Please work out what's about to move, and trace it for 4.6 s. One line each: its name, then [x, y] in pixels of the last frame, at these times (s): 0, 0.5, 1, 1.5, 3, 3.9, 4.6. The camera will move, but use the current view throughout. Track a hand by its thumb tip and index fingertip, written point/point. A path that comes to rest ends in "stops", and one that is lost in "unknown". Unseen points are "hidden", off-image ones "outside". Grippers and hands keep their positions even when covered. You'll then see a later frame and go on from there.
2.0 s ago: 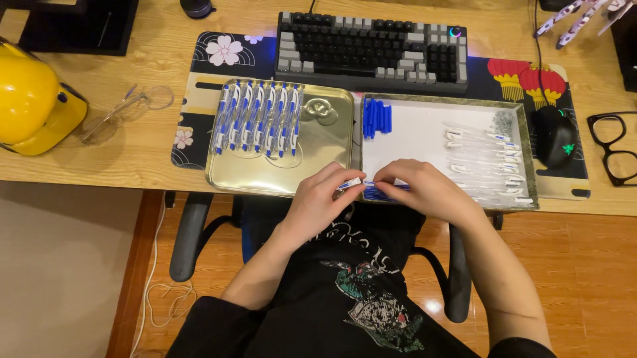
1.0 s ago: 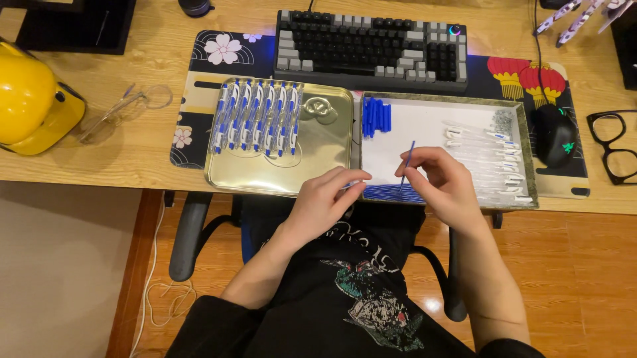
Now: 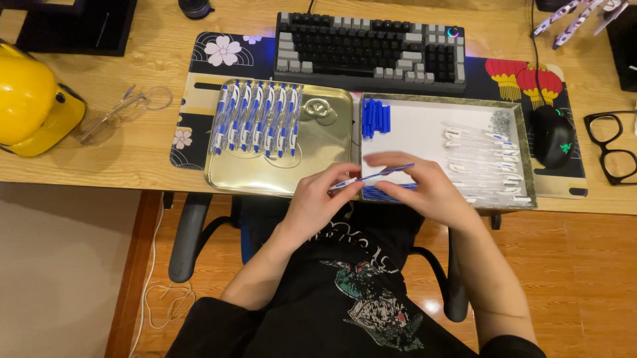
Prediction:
clear pen barrel with white clip: [340, 185] [333, 180] [339, 185] [342, 183] [346, 190] [334, 167] hidden
blue pen plunger: [387, 119] [385, 120] [388, 137] [392, 160] [376, 186] [351, 161] hidden
left hand: [360, 186]/[360, 171] [354, 179]/[352, 171] [359, 185]/[359, 177] [359, 184]/[361, 177] [367, 191]/[369, 183] [346, 172]/[349, 159] [313, 129]/[324, 120]
right hand: [376, 184]/[368, 163] [390, 139]/[386, 117] [402, 140]/[404, 139] [390, 166]/[386, 157] [388, 187]/[390, 182] [406, 194]/[402, 159] [445, 181]/[434, 167]

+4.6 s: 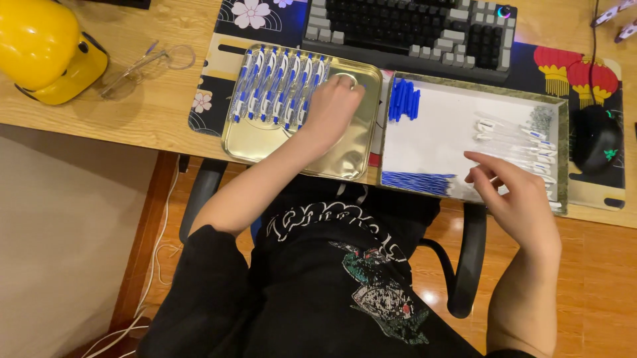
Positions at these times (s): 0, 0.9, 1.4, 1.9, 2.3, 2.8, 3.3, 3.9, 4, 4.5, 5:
clear pen barrel with white clip: hidden [333, 76] [334, 90] stops
clear pen barrel with white clip: hidden hidden [485, 164] [405, 138] [363, 149] [364, 150] [360, 151] [371, 157] [370, 158] [379, 168] [376, 165]
left hand: [338, 105]/[350, 96] [341, 81]/[325, 56] [411, 148]/[411, 130] [385, 156]/[385, 143] [358, 139]/[358, 136] [360, 141]/[360, 135] [367, 150]/[368, 139] [382, 161]/[394, 149] [382, 162]/[393, 152] [392, 173]/[398, 163] [390, 169]/[394, 159]
right hand: [475, 175]/[464, 158] [504, 176]/[510, 167] [482, 168]/[485, 162] [518, 121]/[523, 114] [529, 124]/[528, 126] [545, 126]/[539, 133] [547, 125]/[550, 110] [502, 108]/[497, 109] [518, 107]/[512, 108] [404, 168]/[399, 160] [400, 163]/[396, 159]

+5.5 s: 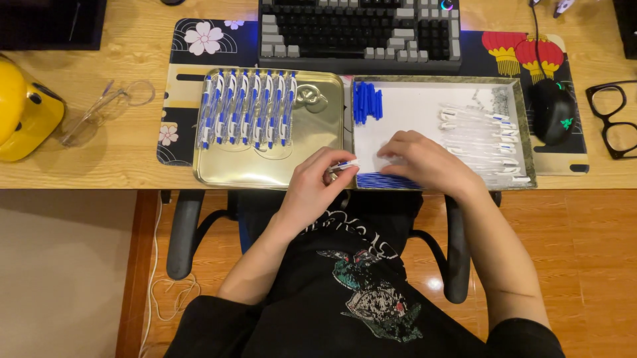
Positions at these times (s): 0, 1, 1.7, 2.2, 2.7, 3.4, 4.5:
thin blue ink refill: hidden [389, 164] [393, 143] [379, 150] hidden hidden hidden
blue pen plunger: [379, 103] [379, 103] [379, 103] [379, 103] [378, 105] [405, 121] [377, 168]
left hand: [354, 171]/[354, 160] [352, 171]/[355, 162] [354, 166]/[356, 159] [353, 166]/[353, 158] [347, 161]/[344, 151] [351, 167]/[352, 159] [358, 174]/[361, 165]
right hand: [384, 173]/[384, 159] [388, 168]/[386, 165] [398, 143]/[407, 134] [387, 149]/[389, 141] [387, 122]/[379, 104] [406, 125]/[396, 107] [365, 174]/[365, 161]

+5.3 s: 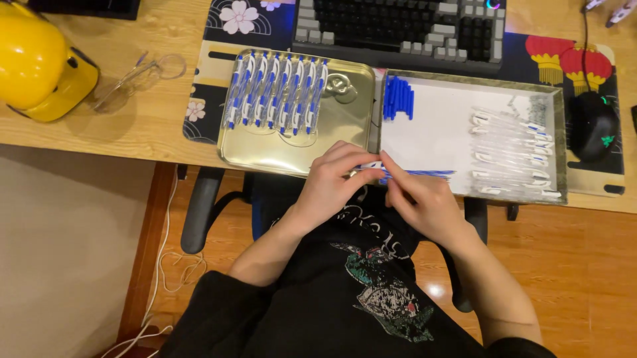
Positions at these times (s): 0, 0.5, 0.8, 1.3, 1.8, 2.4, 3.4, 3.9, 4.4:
clear pen barrel with white clip: [364, 168] [322, 142] [343, 127] [350, 114] [326, 94] stops
blue pen plunger: [382, 165] [328, 141] hidden hidden hidden hidden hidden hidden hidden
clear pen barrel with white clip: hidden hidden hidden hidden hidden hidden hidden [514, 121] [532, 103]
left hand: [381, 169]/[380, 158] [330, 143]/[338, 139] [341, 131]/[337, 122] [338, 140]/[340, 135] [340, 128]/[327, 115] [348, 135]/[340, 115] [353, 138]/[351, 121] [359, 140]/[357, 123] [360, 141]/[362, 126]
right hand: [394, 184]/[382, 155] [418, 182]/[408, 151] [434, 180]/[425, 153] [439, 177]/[428, 157] [481, 158]/[474, 139] [493, 166]/[498, 152] [513, 145]/[507, 139] [521, 126]/[516, 120] [537, 107]/[535, 109]

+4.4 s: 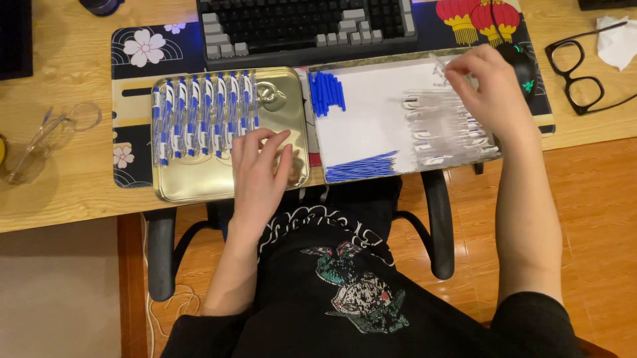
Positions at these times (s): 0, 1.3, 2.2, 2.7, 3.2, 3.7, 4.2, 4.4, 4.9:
clear pen barrel with white clip: [445, 70] [296, 173] [321, 176] [308, 174] [310, 172] [298, 170] [298, 167] [306, 174] [301, 171]
left hand: [289, 149]/[288, 133] [304, 168]/[303, 160] [331, 182]/[333, 164] [321, 175]/[322, 162] [319, 175]/[319, 163] [312, 171]/[312, 153] [312, 172]/[309, 152] [317, 176]/[316, 165] [320, 177]/[313, 160]
right hand: [450, 73]/[449, 74] [424, 74]/[424, 70] [345, 171]/[343, 168] [330, 174]/[332, 169] [328, 168]/[322, 155] [347, 177]/[348, 167] [351, 162]/[347, 160] [343, 168]/[339, 169] [346, 163]/[341, 162]

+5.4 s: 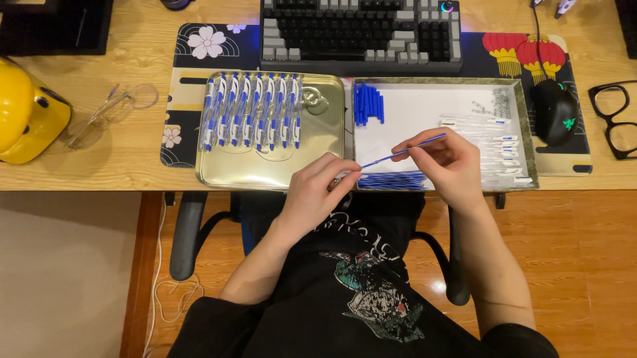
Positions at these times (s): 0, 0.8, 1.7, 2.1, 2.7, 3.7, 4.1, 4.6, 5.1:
clear pen barrel with white clip: [341, 177] [340, 173] [339, 173] [346, 172] [349, 177] [342, 179] [346, 183] [348, 181] [258, 131]
blue pen plunger: [381, 109] [381, 109] [397, 118] [381, 172] [379, 174] [369, 174] [367, 180] [316, 153] [264, 126]
left hand: [356, 176]/[361, 169] [355, 174]/[354, 165] [354, 173]/[355, 166] [356, 175]/[357, 165] [359, 178]/[361, 170] [359, 181]/[361, 171] [362, 184]/[364, 174] [362, 184]/[360, 171] [269, 138]/[278, 129]
right hand: [407, 152]/[409, 145] [385, 130]/[377, 105] [402, 134]/[399, 115] [368, 167]/[361, 161] [363, 180]/[363, 176] [384, 175]/[384, 171] [376, 180]/[375, 176] [374, 199]/[358, 173] [397, 193]/[385, 174]

